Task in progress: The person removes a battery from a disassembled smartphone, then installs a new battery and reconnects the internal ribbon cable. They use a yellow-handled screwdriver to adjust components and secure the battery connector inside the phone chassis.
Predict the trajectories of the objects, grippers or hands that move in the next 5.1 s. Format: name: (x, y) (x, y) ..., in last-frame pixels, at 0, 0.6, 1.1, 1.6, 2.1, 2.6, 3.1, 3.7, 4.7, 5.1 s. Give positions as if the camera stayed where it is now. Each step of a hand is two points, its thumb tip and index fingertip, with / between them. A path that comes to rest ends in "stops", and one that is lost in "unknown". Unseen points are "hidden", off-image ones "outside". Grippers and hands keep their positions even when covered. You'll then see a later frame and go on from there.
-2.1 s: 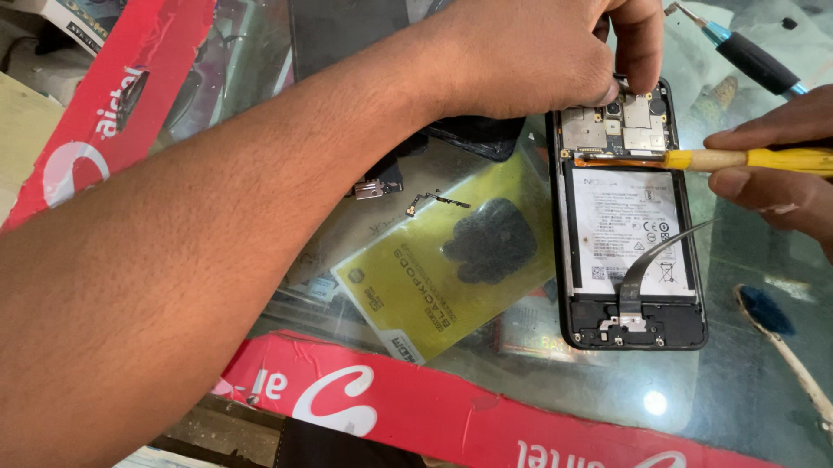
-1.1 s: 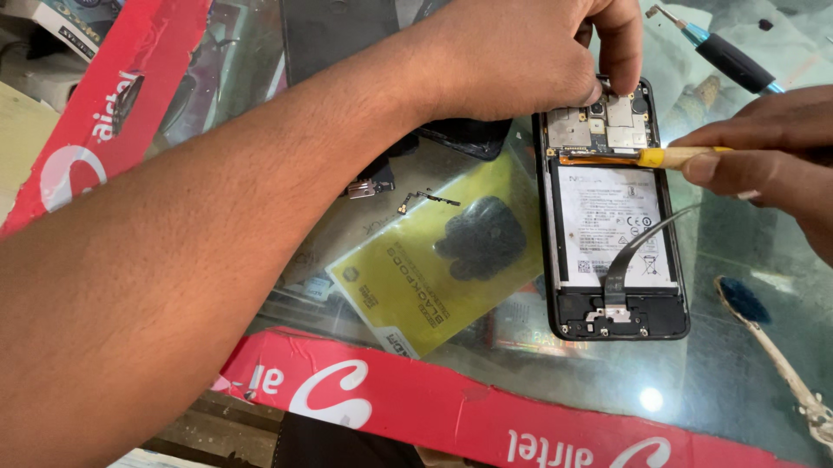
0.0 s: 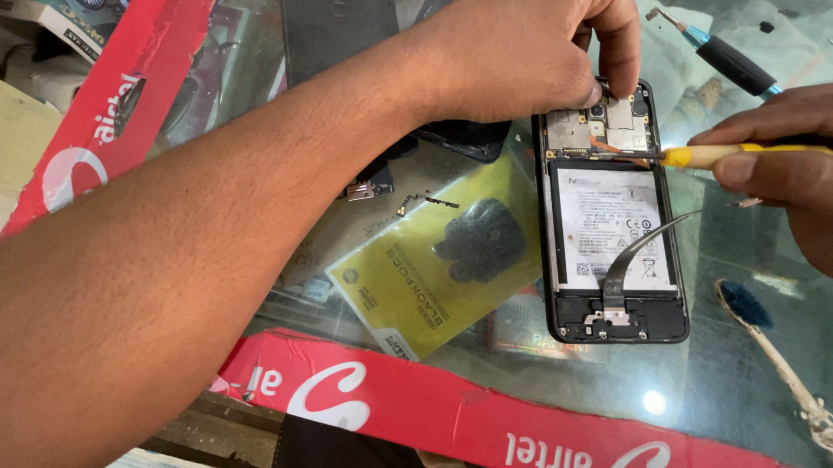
yellow-handled screwdriver: (711, 156) (706, 152) (698, 158) (694, 156) (689, 161) (688, 162) (696, 156) (692, 159) (736, 133) (733, 127)
left hand: (583, 97)/(609, 89) (584, 96)/(612, 89) (587, 99)/(611, 90) (589, 99)/(613, 90) (586, 103)/(611, 93) (568, 155)/(612, 96) (562, 160)/(612, 95) stops
right hand: (713, 171)/(695, 152) (715, 162)/(697, 148) (712, 175)/(695, 155) (698, 175)/(692, 156) (696, 177)/(688, 159) (695, 180)/(687, 159) (713, 174)/(697, 155) (701, 175)/(689, 153) (748, 143)/(725, 134) (761, 141)/(730, 127)

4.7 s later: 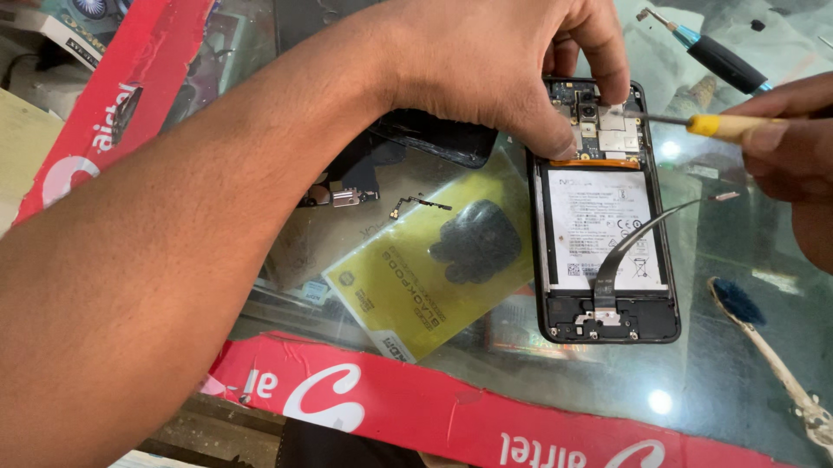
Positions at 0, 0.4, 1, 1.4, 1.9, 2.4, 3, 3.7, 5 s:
yellow-handled screwdriver: (734, 129) (730, 122) (718, 133) (716, 142) (699, 153) (687, 160) (680, 161) (719, 124) (708, 133)
left hand: (553, 159)/(599, 97) (556, 162)/(595, 99) (564, 167)/(597, 119) (565, 161)/(602, 120) (557, 153)/(607, 116) (561, 153)/(606, 117) (561, 157)/(607, 111) (554, 155)/(598, 104) (553, 157)/(588, 109)
right hand: (745, 138)/(723, 129) (759, 136)/(727, 122) (747, 155)/(720, 130) (737, 160)/(712, 139) (711, 168)/(697, 142) (691, 173)/(686, 150) (685, 175)/(681, 152) (754, 135)/(725, 117) (739, 148)/(705, 128)

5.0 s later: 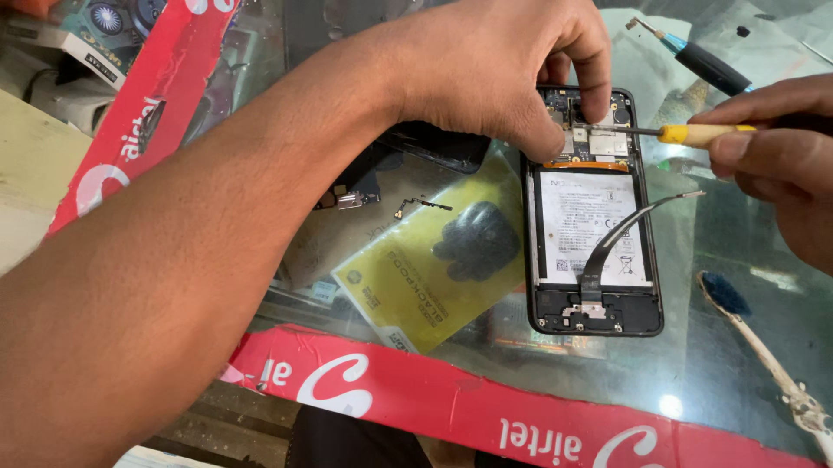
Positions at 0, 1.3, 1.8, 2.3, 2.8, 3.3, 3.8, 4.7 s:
yellow-handled screwdriver: (703, 135) (705, 134) (675, 163) (670, 163) (679, 158) (702, 130) (701, 133) (692, 142)
left hand: (548, 163)/(581, 116) (549, 159)/(581, 119) (548, 156)/(579, 123) (550, 158)/(584, 122) (548, 159)/(579, 120) (545, 155)/(582, 103) (544, 154)/(583, 97) (568, 132)/(573, 116)
right hand: (734, 149)/(701, 130) (724, 146)/(694, 136) (677, 178)/(670, 152) (674, 177)/(667, 151) (687, 172)/(675, 148) (728, 144)/(698, 130) (708, 153)/(684, 131) (702, 157)/(682, 136)

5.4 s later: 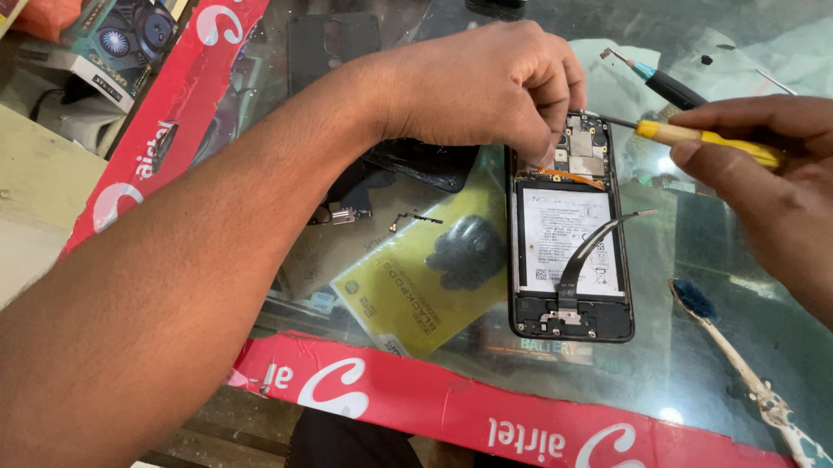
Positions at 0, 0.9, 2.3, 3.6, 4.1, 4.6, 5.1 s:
opened black smartphone: (568, 226) (572, 227) (584, 223) (759, 99) (767, 95) (775, 94) (778, 96)
yellow-handled screwdriver: (682, 137) (709, 134) (709, 134) hidden hidden hidden hidden
left hand: (534, 164)/(528, 160) (498, 196)/(598, 79) (511, 203)/(613, 78) (682, 165)/(724, 22) (684, 163)/(712, 29) (679, 119)/(727, 40) (690, 121)/(726, 52)
right hand: (689, 149)/(683, 127) (600, 257)/(639, 221) (596, 274)/(662, 257) (701, 182)/(796, 104) (700, 177)/(799, 104) (706, 175)/(791, 104) (703, 175)/(807, 98)

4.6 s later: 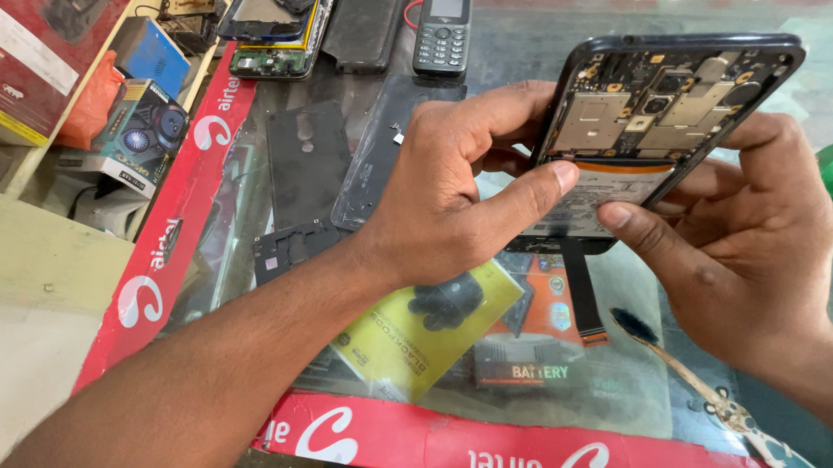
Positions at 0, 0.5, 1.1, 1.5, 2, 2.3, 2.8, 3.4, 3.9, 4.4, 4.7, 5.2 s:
opened black smartphone: (640, 140) (642, 142) (644, 142) (642, 143) (645, 146) (646, 154) (647, 159) (646, 162) (632, 155) (598, 157) (541, 194) (536, 230)
left hand: (567, 171)/(590, 106) (572, 173)/(590, 116) (569, 169)/(592, 121) (567, 166)/(587, 124) (571, 171)/(588, 127) (566, 178)/(583, 139) (561, 185)/(588, 147) (559, 178)/(574, 162) (553, 184)/(581, 140) (549, 153)/(570, 109) (513, 122)/(527, 72) (497, 155)/(492, 134)
right hand: (619, 205)/(668, 141) (617, 205)/(679, 135) (617, 208)/(679, 132) (614, 210)/(681, 131) (623, 211)/(688, 134) (621, 208)/(696, 133) (621, 214)/(692, 136) (616, 215)/(683, 132) (613, 221)/(670, 148) (599, 221)/(637, 140) (576, 226)/(589, 127) (576, 234)/(578, 175)

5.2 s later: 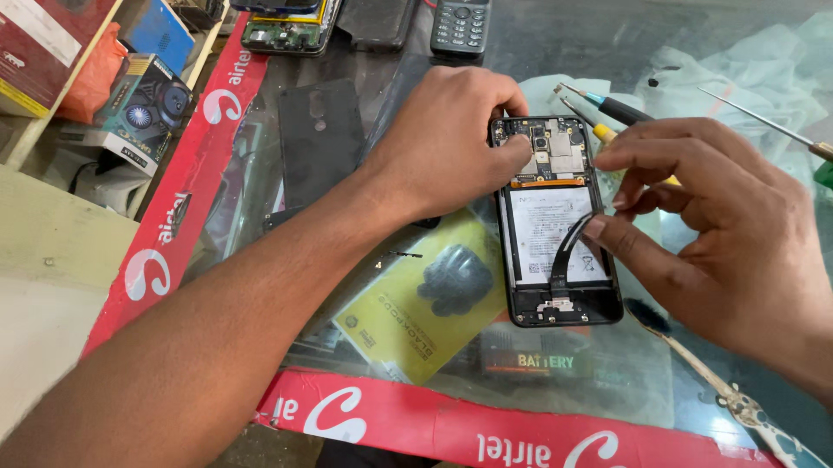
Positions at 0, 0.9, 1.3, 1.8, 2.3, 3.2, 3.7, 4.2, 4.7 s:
opened black smartphone: (554, 218) (553, 225) (552, 230) (553, 231) (551, 234) (546, 237) (548, 242) stops
yellow-handled screwdriver: (608, 135) (608, 135) (608, 135) (608, 135) (608, 135) (608, 135) (626, 155) (646, 138) (592, 207)
left hand: (518, 139)/(513, 117) (524, 144)/(517, 126) (519, 180)/(518, 140) (520, 184)/(512, 138) (526, 185)/(520, 133) (530, 195)/(527, 137) (516, 187)/(521, 135) (516, 196)/(525, 137) (506, 177)/(530, 137)
right hand: (598, 222)/(605, 162) (568, 270)/(561, 225) (567, 272)/(557, 228) (569, 273)/(571, 232) (565, 277)/(576, 215) (585, 235)/(598, 202) (635, 176)/(637, 137) (655, 151)/(651, 122) (614, 216)/(587, 195)

